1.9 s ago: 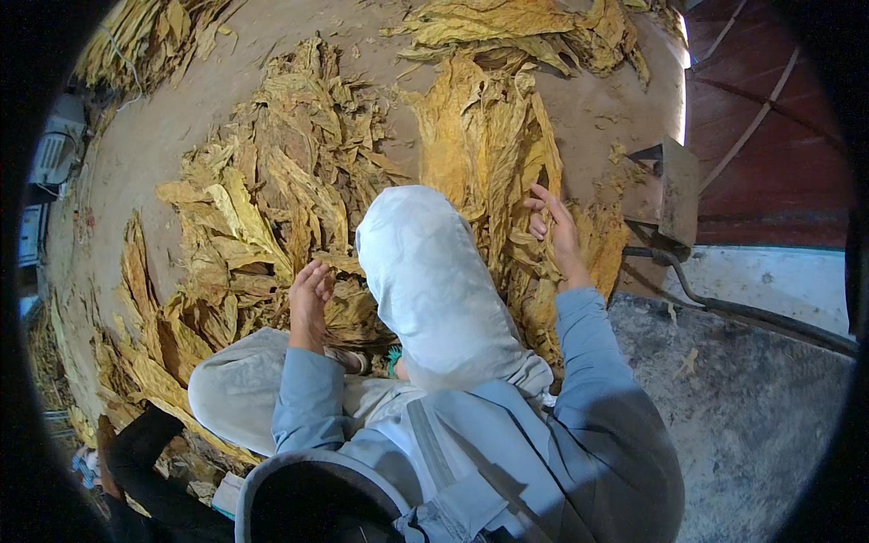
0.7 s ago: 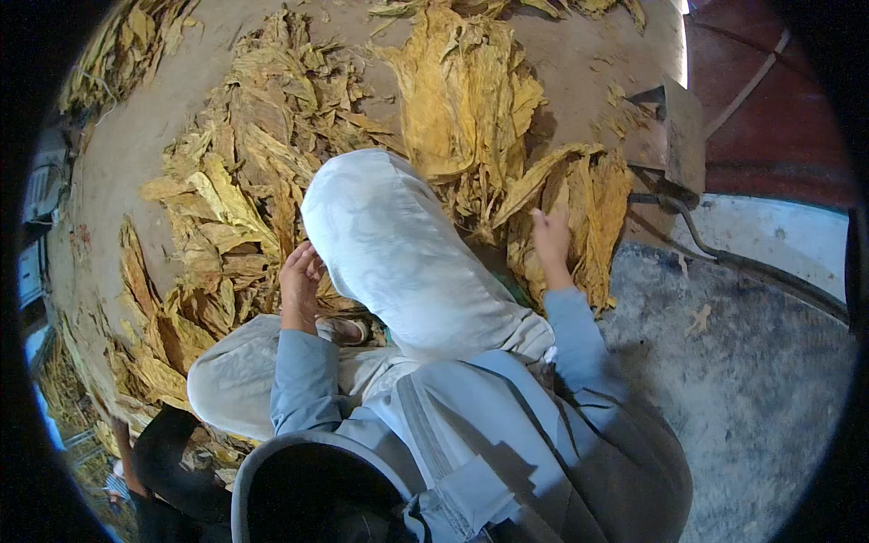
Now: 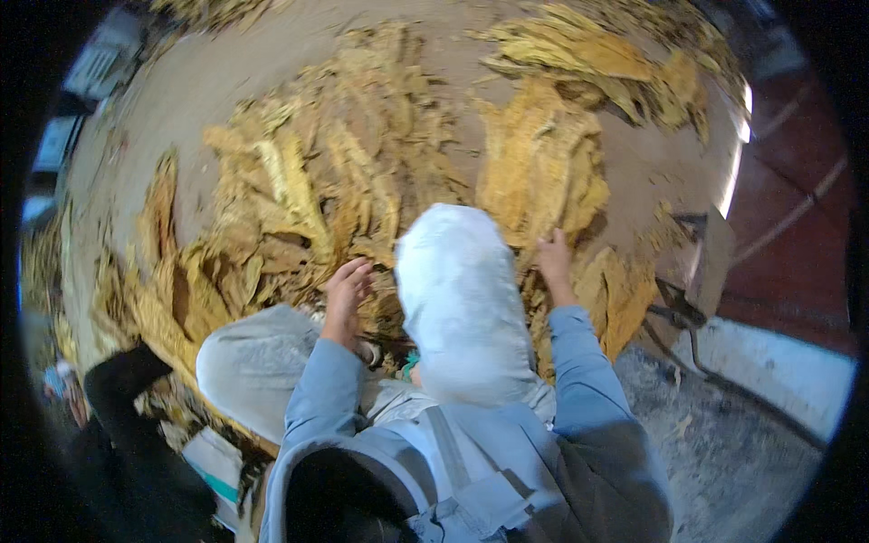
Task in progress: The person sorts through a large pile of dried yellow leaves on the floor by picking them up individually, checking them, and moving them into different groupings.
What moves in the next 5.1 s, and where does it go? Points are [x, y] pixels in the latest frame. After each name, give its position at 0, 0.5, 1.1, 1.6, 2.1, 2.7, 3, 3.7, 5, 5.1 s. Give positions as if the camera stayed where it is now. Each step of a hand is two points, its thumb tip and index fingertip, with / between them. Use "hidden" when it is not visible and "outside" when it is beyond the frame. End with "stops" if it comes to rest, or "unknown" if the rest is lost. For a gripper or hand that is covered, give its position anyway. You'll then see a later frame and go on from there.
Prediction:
pale yellow dried leaf: [293, 190] [288, 181] [291, 166] [287, 106] [357, 61] [714, 98] [706, 160] [598, 160] [557, 154] [557, 154]
broad golden dried leaf: hidden hidden hidden hidden hidden hidden hidden hidden [273, 235] [269, 259]
narrow tan dried leaf: [373, 183] [373, 183] [359, 140] hidden hidden hidden hidden hidden hidden hidden
left hand: [362, 264]/[366, 259] [340, 241]/[326, 232] [328, 223]/[323, 222] [338, 202]/[336, 190] [411, 260]/[404, 243] [355, 255]/[344, 241] [321, 234]/[308, 223] [328, 235]/[322, 228] [322, 244]/[337, 234] [298, 254]/[310, 247]
right hand: [543, 241]/[556, 232] [472, 179]/[470, 169] [387, 177]/[392, 165] [328, 169]/[342, 157] [356, 115]/[359, 103] [702, 106]/[699, 124] [678, 223]/[684, 195] [602, 188]/[617, 176] [356, 271]/[351, 270] [347, 258]/[347, 252]

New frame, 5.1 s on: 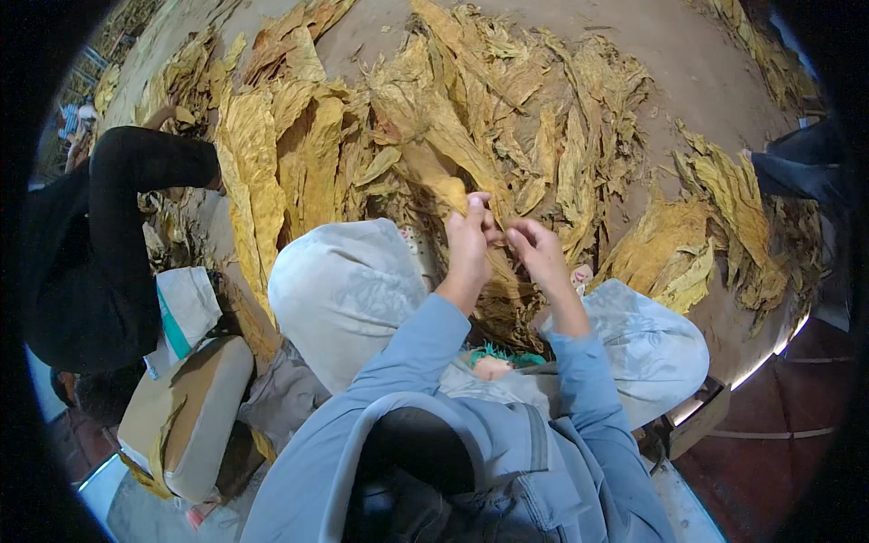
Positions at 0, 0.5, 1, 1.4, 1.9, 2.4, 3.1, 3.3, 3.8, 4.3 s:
broad golden dried leaf: [437, 174] [449, 176] [554, 168] [430, 177] [422, 158] [432, 160] [456, 153] [441, 160] [429, 166] [499, 164]
spotted yellow dried leaf: hidden hidden hidden hidden hidden [573, 160] [583, 138] [530, 177] [528, 181] [535, 185]
left hand: [476, 196]/[488, 199] [485, 199]/[488, 192] [510, 217]/[480, 199] [465, 216]/[478, 210] [462, 208]/[472, 203] [470, 209]/[481, 205] [485, 209]/[497, 207] [471, 214]/[479, 210] [461, 215]/[468, 213] [516, 214]/[532, 220]
right hand: [509, 233]/[508, 227] [541, 176]/[536, 169] [559, 229]/[550, 220] [518, 218]/[517, 210] [480, 179]/[492, 167] [584, 188]/[598, 189] [589, 183]/[615, 160] [499, 256]/[493, 240] [519, 236]/[536, 227] [532, 223]/[531, 208]

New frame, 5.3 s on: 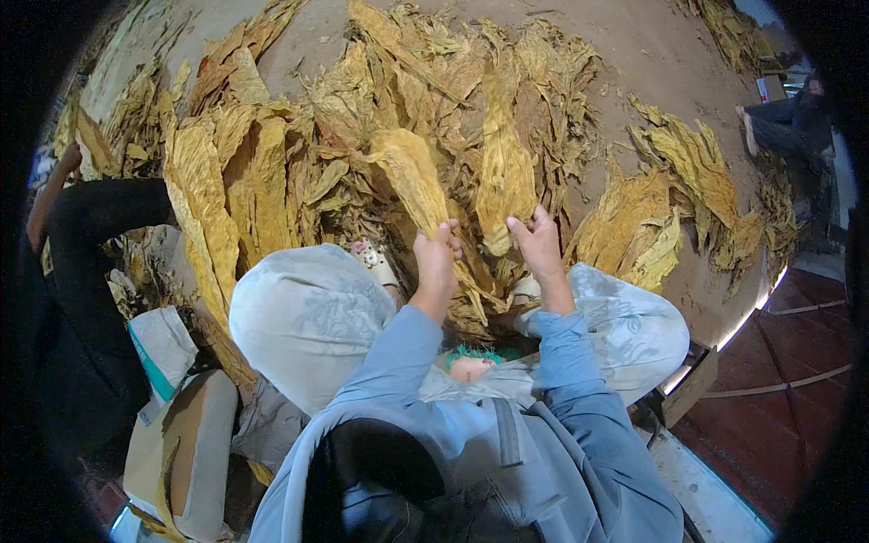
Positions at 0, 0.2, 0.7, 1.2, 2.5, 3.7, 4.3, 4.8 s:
broad golden dried leaf: [414, 181] [444, 194] [447, 195] [760, 274] [652, 222] stops
spotted yellow dried leaf: [504, 170] [508, 193] [478, 201] [767, 286] [658, 229] stops
reddish-brown dried leaf: hidden hidden hidden hidden [540, 132] [622, 96] [504, 110] [431, 154]
left hand: [444, 224]/[444, 219] [453, 222]/[468, 226] [484, 230]/[499, 224] [539, 261]/[541, 239] [493, 241]/[483, 227] [483, 231]/[480, 219] [493, 207]/[481, 196] [483, 214]/[471, 201]
right hand: [509, 216]/[512, 203] [513, 229]/[516, 211] [493, 275]/[545, 231] [734, 332]/[761, 307] [543, 189]/[547, 190] [602, 134]/[604, 133] [516, 160]/[530, 140] [487, 155]/[494, 135]

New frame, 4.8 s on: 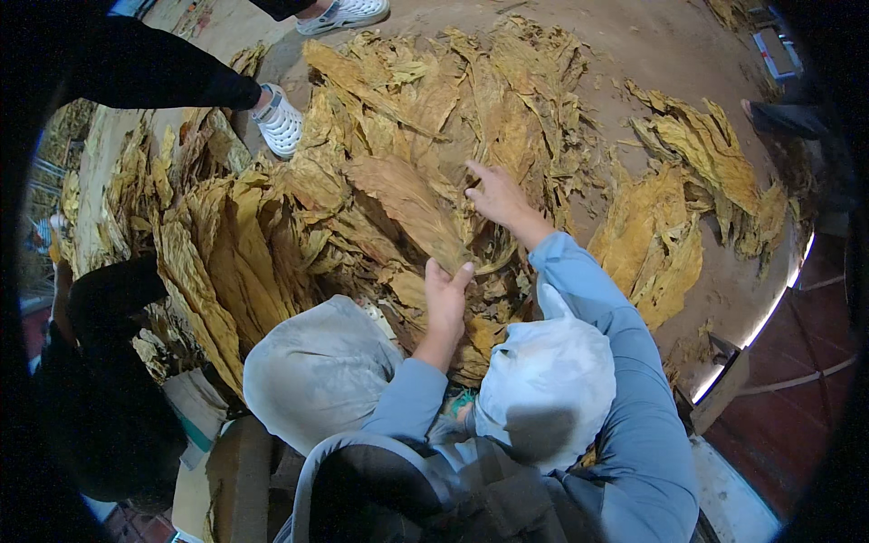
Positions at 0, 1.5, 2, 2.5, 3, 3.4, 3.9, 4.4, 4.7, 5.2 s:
reddish-brown dried leaf: [407, 206] [406, 202] [420, 191] [404, 215] [411, 214] [412, 211] [410, 216] [408, 215] [401, 211] [426, 212]
long orange-brown dried leaf: hidden hidden hidden hidden hidden [524, 151] [506, 119] [551, 88] [609, 103] [498, 300]
left hand: [470, 265]/[457, 251] [465, 263]/[451, 242] [483, 266]/[473, 241] [461, 270]/[446, 249] [462, 268]/[449, 250] [465, 268]/[450, 247] [465, 269]/[454, 249] [464, 265]/[451, 247] [457, 261]/[441, 240] [469, 266]/[460, 247]
right hand: [472, 191]/[478, 165] [492, 256]/[474, 232] [479, 257]/[472, 235] [518, 218]/[536, 220] [521, 215]/[537, 200] [533, 213]/[550, 206] [499, 158]/[510, 157] [545, 136]/[541, 137] [630, 88]/[627, 92] [509, 184]/[514, 171]

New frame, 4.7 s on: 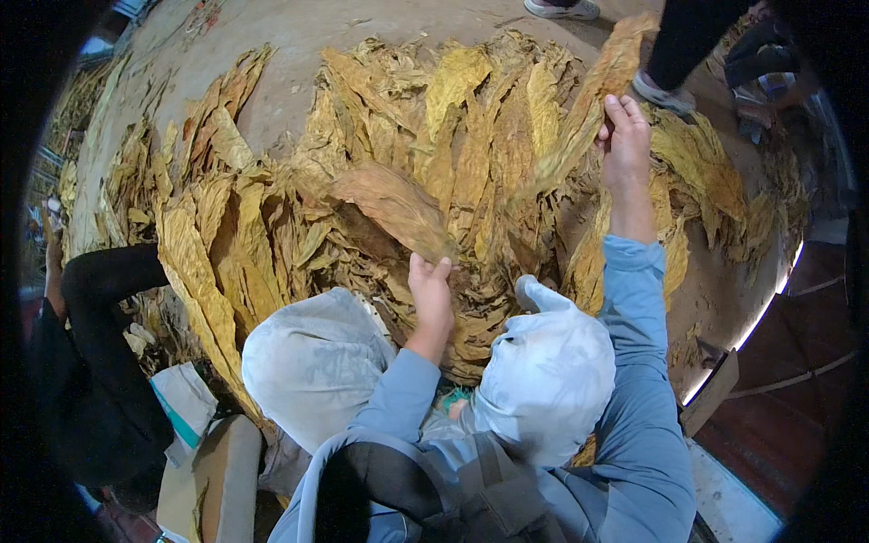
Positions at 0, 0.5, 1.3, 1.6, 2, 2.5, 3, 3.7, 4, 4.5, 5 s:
reddish-brown dried leaf: [396, 210] [420, 212] [401, 209] [380, 216] [369, 224] [368, 223] [369, 222] [371, 227] [375, 225] [372, 222] [402, 216]
long orange-brown dried leaf: [591, 109] [488, 296] hidden hidden hidden hidden hidden hidden hidden hidden hidden
narrow dull brown dried leaf: hidden hidden hidden hidden hidden hidden [457, 115] [457, 115] [453, 111] [444, 143] [591, 186]
left hand: [449, 258]/[434, 238] [460, 263]/[452, 246] [450, 260]/[436, 244] [438, 263]/[422, 249] [432, 267]/[413, 253] [432, 265]/[417, 253] [435, 265]/[424, 258] [438, 270]/[424, 259] [440, 268]/[426, 259] [439, 267]/[426, 256] [461, 265]/[448, 247]
right hand: [610, 94]/[607, 98] [499, 187]/[503, 175] [535, 207]/[548, 196] [522, 190]/[536, 174] [402, 203]/[392, 181] [456, 192]/[461, 177] [456, 161]/[464, 157] [448, 160]/[471, 145] [446, 160]/[465, 148] [471, 133]/[478, 129] [579, 89]/[586, 76]

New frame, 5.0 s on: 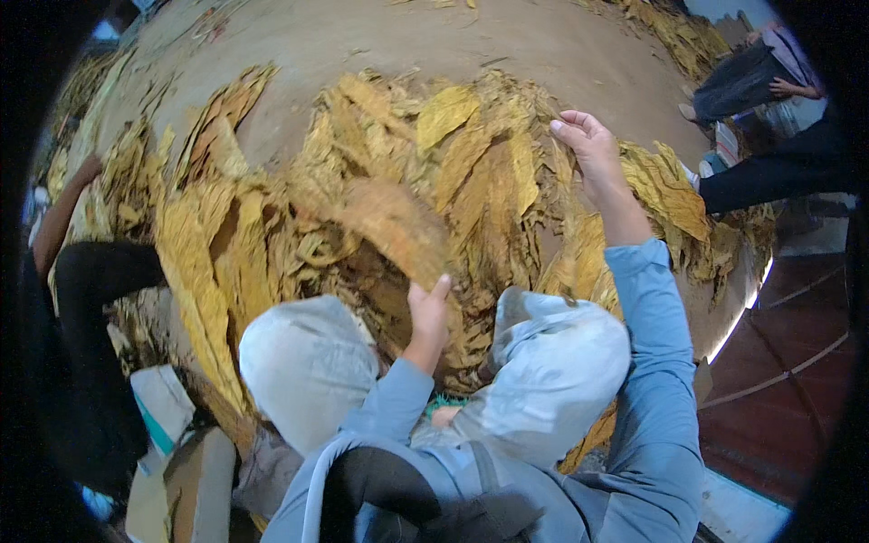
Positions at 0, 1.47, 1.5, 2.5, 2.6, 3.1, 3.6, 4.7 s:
reddish-brown dried leaf: [396, 228] [446, 275] [444, 275] [393, 285] [425, 291] [442, 308] [413, 281] [412, 267]
narrow dull brown dried leaf: [563, 190] [559, 385] [558, 385] hidden hidden hidden hidden hidden
left hand: [447, 274]/[436, 258] [473, 322]/[479, 297] [470, 320]/[477, 296] [402, 319]/[436, 303] [437, 327]/[466, 311] [454, 315]/[445, 287] [434, 313]/[448, 308] [441, 290]/[459, 295]
right hand: [555, 123]/[561, 114] [535, 345]/[536, 331] [535, 344]/[535, 331] [457, 342]/[466, 334] [467, 330]/[465, 318] [480, 384]/[477, 382] [451, 368]/[449, 358] [461, 327]/[464, 312]

